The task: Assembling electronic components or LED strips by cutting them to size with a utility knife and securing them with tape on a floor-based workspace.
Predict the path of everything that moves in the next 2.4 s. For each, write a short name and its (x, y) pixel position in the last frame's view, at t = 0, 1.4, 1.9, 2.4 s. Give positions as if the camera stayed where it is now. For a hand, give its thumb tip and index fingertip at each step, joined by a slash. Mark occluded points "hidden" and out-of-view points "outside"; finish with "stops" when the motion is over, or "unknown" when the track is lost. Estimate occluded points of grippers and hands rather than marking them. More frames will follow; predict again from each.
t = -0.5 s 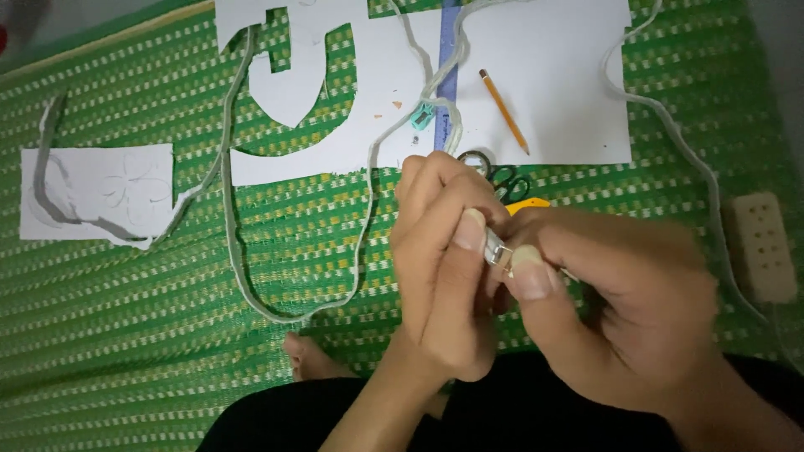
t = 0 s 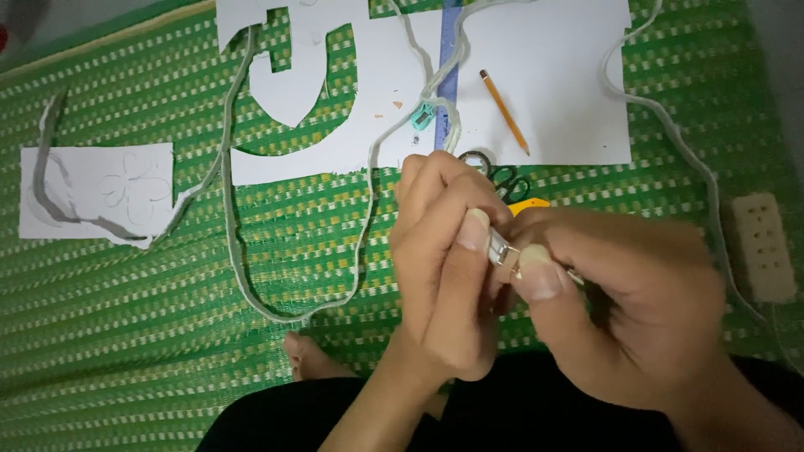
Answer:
right hand: (525, 266)/(511, 273) (524, 275)/(517, 287) (518, 271)/(514, 289) (528, 268)/(513, 278)

